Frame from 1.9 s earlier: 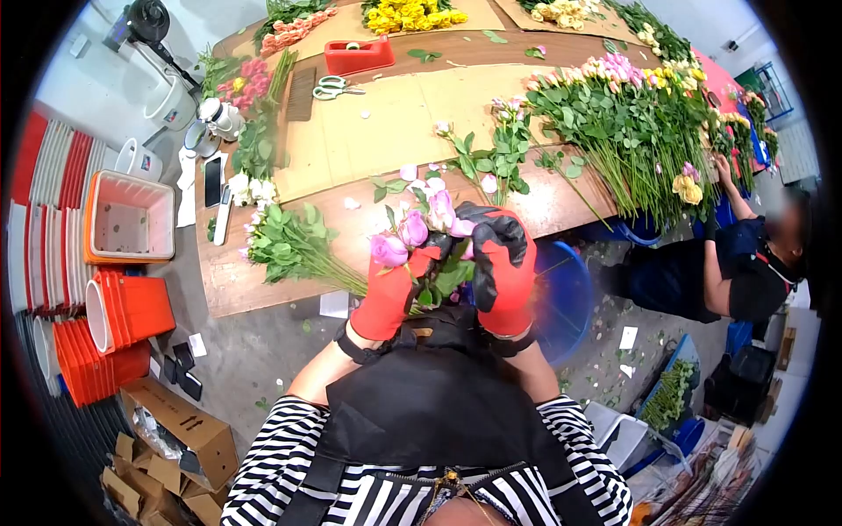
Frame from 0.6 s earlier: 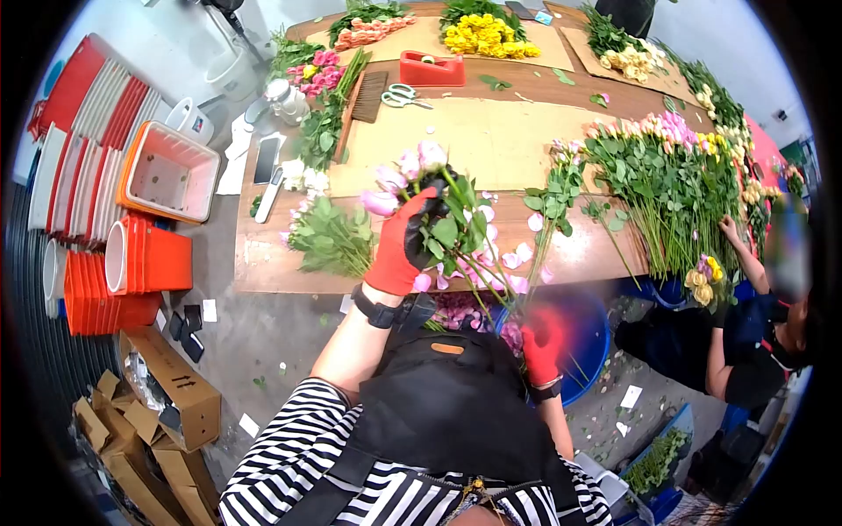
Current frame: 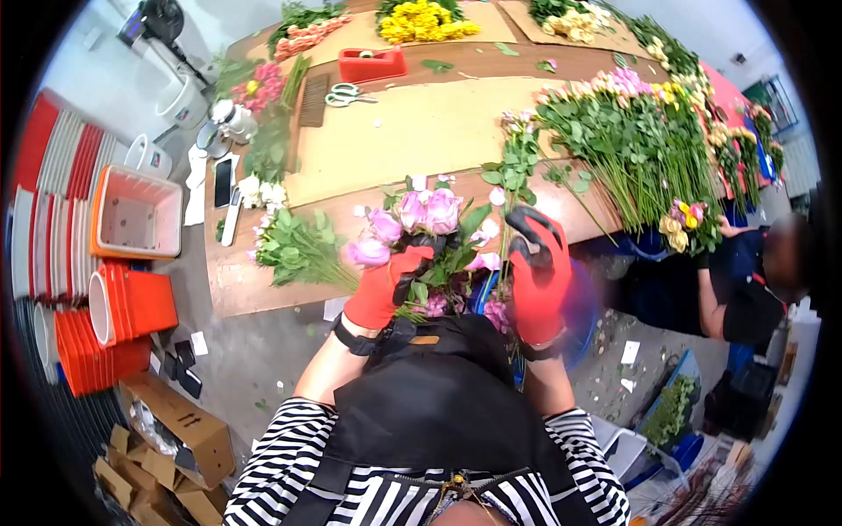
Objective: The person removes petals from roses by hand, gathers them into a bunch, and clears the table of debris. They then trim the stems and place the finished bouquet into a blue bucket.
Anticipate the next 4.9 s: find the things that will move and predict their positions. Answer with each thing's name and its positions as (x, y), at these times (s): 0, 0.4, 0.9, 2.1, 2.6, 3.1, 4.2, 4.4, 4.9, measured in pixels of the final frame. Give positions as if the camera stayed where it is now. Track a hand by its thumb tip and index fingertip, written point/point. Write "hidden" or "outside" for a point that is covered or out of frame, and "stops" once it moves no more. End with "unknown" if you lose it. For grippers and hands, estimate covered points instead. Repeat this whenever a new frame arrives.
bunch of pink roses: (418, 239) (429, 251) (448, 248) (453, 248) (457, 244) (466, 250) (424, 257) (432, 255) (450, 250)
pink rose stem: (568, 181) (568, 181) (568, 181) (568, 181) (568, 181) (568, 181) (576, 183) (546, 191) (571, 163)
left hand: (419, 275)/(420, 268) (427, 282)/(434, 274) (447, 279)/(457, 252) (459, 276)/(471, 260) (464, 288)/(474, 269) (473, 282)/(478, 260) (430, 270)/(433, 254) (445, 268)/(444, 245) (453, 244)/(460, 226)
right hand: (513, 252)/(521, 218) (485, 243)/(485, 216) (525, 243)/(533, 212) (501, 256)/(521, 228) (557, 233)/(545, 219) (524, 252)/(542, 239) (561, 202)/(581, 187) (547, 222)/(557, 213) (574, 201)/(580, 190)

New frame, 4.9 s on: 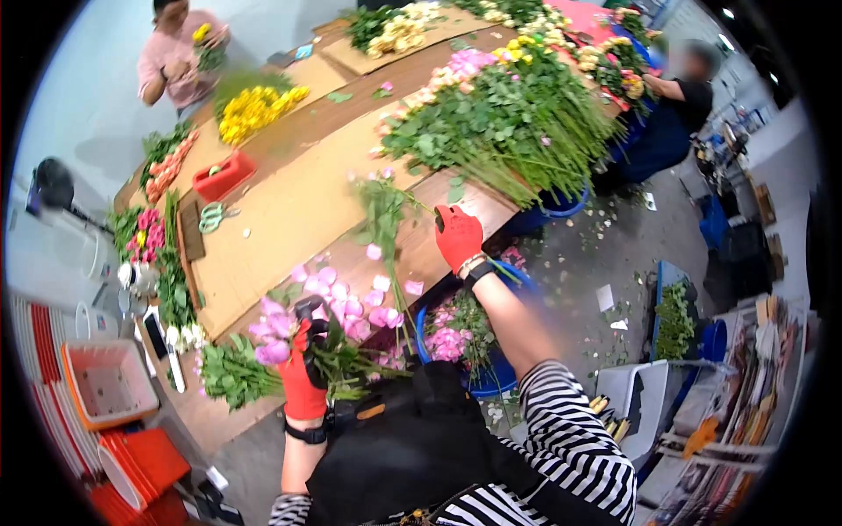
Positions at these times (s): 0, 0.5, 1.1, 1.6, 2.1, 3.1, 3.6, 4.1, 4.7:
bunch of pink roses: (313, 347) (307, 339) (290, 338) (253, 317) (299, 354) (339, 345) (353, 352) (348, 366) (341, 359)
pink rose stem: (405, 197) (563, 170) (521, 179) (325, 300) hidden hidden hidden hidden hidden
left hand: (314, 341)/(313, 322) (304, 332)/(304, 309) (282, 320)/(294, 296) (259, 316)/(248, 290) (309, 374)/(315, 360) (355, 351)/(366, 326) (359, 363)/(377, 343) (362, 375)/(377, 358) (354, 376)/(363, 366)
right hand: (436, 225)/(438, 210) (539, 236)/(535, 226) (511, 273)/(507, 260) (406, 372)/(402, 355) (350, 355)/(343, 322) (435, 362)/(448, 349) (481, 347)/(489, 333) (428, 387)/(451, 369) (389, 371)/(398, 343)

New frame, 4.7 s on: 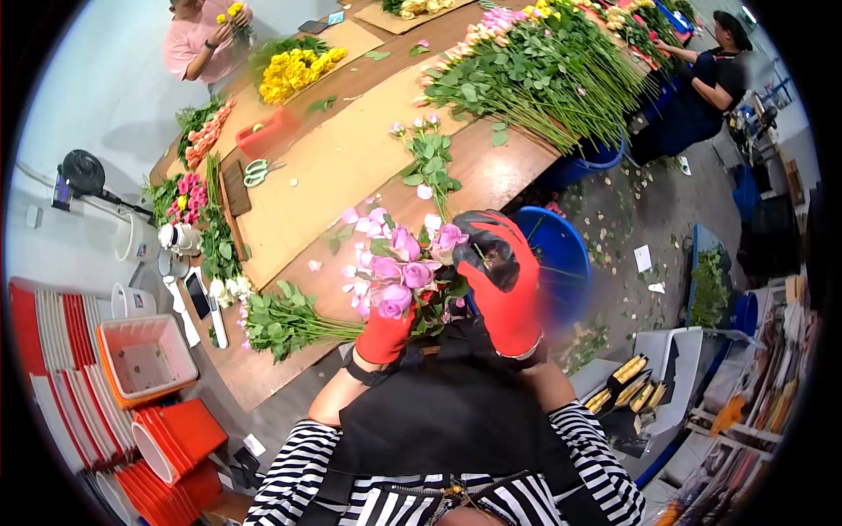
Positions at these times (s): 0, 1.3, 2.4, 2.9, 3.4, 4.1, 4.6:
bunch of pink roses: (405, 270) (365, 280) (237, 347) (259, 329) (281, 317) stops
pink rose stem: hidden hidden hidden hidden hidden (389, 182) (358, 237)
left hand: (417, 289)/(427, 278) (403, 291)/(396, 266) (210, 348)/(209, 331) (258, 367)/(260, 359) (267, 344)/(262, 338) (321, 240)/(317, 219) (351, 253)/(356, 231)
right hand: (461, 263)/(472, 229) (412, 280)/(417, 263) (362, 339)/(337, 321) (347, 326)/(328, 314) (411, 252)/(412, 228) (475, 265)/(474, 254) (467, 277)/(464, 252)

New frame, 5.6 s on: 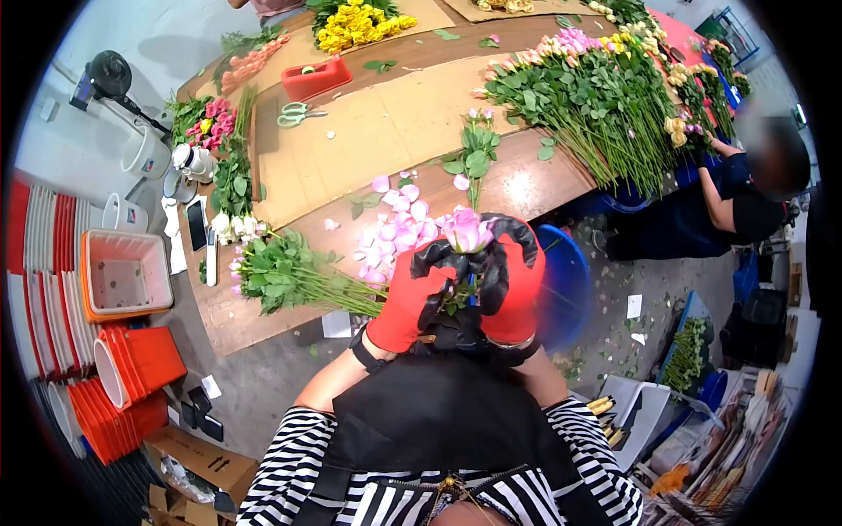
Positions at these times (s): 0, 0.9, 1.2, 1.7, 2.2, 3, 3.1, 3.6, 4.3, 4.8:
pink rose stem: (464, 252) (460, 260) (460, 265) (470, 254) (456, 248) (455, 253) (452, 253) (465, 266) (466, 260) (439, 237)
left hand: (450, 265)/(458, 259) (445, 276)/(456, 271) (441, 277)/(453, 262) (454, 273)/(453, 240) (449, 267)/(444, 244) (451, 261)/(436, 247) (450, 270)/(442, 258) (454, 280)/(447, 257) (456, 276)/(444, 250) (432, 255)/(441, 240)
right hand: (504, 229)/(491, 225) (486, 245)/(474, 240) (516, 241)/(515, 223) (479, 257)/(497, 234) (512, 232)/(514, 208) (466, 266)/(480, 252) (462, 276)/(474, 263) (497, 255)/(498, 221) (485, 257)/(494, 236) (489, 256)/(484, 241)

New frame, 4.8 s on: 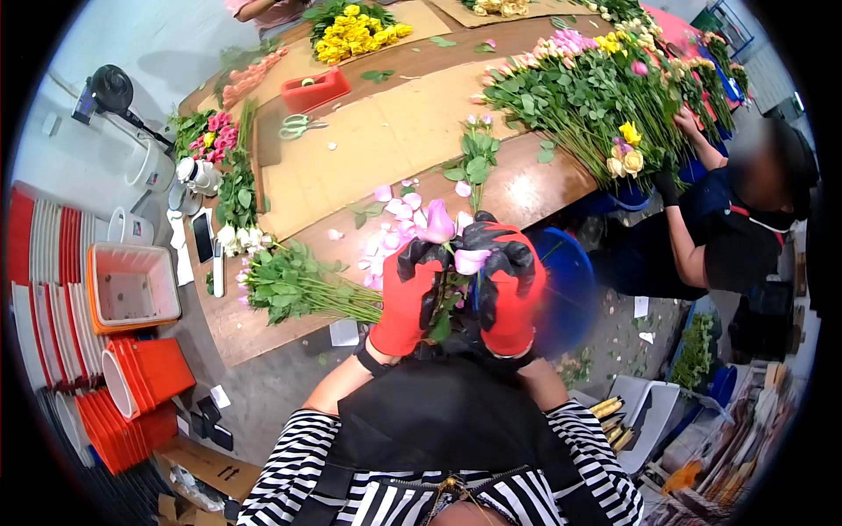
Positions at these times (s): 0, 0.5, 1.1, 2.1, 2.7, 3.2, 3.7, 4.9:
pink rose stem: (439, 245) (457, 256) (457, 255) (438, 231) (357, 233) (330, 165) (363, 215) (413, 258)
pink rose stem: hidden hidden hidden (474, 156) (478, 155) (397, 160) (394, 202) (444, 241)
left hand: (433, 262)/(442, 247) (440, 281)/(434, 240) (446, 275)/(437, 244) (436, 241)/(453, 239) (370, 211)/(383, 195) (341, 149)/(350, 135) (388, 221)/(388, 206) (446, 271)/(420, 231)
right hand: (487, 262)/(482, 247) (479, 239)/(477, 214) (491, 246)/(491, 216) (519, 227)/(502, 233) (497, 248)/(500, 243) (501, 306)/(503, 287) (495, 280)/(503, 252) (455, 252)/(470, 219)

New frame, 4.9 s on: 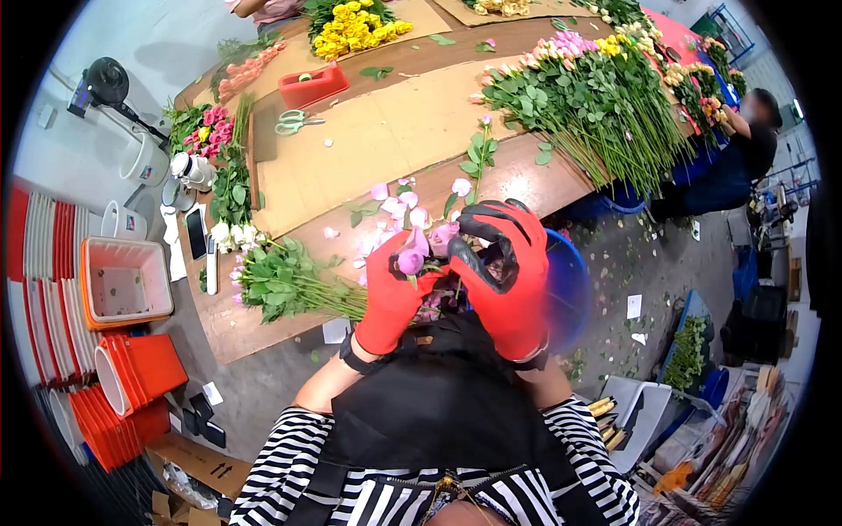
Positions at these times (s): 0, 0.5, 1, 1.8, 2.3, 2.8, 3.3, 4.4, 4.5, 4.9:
pink rose stem: (412, 260) (417, 262) (382, 242) (404, 255) (385, 242) (343, 238) (322, 183) (367, 265) (367, 263) (374, 261)
pink rose stem: (445, 245) (453, 244) (424, 227) (445, 247) (422, 234) (366, 239) (339, 185) (401, 265) (401, 265) (409, 258)
pink rose stem: (479, 158) (479, 158) (479, 158) (479, 158) (479, 158) (479, 158) (425, 138) (440, 244) stops
left hand: (446, 274)/(419, 233) (441, 279)/(417, 244) (414, 257)/(399, 235) (444, 269)/(407, 235) (414, 263)/(407, 236) (373, 243)/(379, 229) (335, 165)/(344, 143) (424, 285)/(409, 243) (418, 284)/(424, 262) (421, 269)/(405, 227)
right hand: (456, 256)/(473, 223) (463, 257)/(478, 242) (491, 271)/(486, 253) (460, 254)/(475, 245) (507, 271)/(488, 264) (459, 268)/(460, 271) (503, 303)/(503, 289) (457, 253)/(467, 223) (464, 248)/(469, 221) (468, 255)/(479, 224)

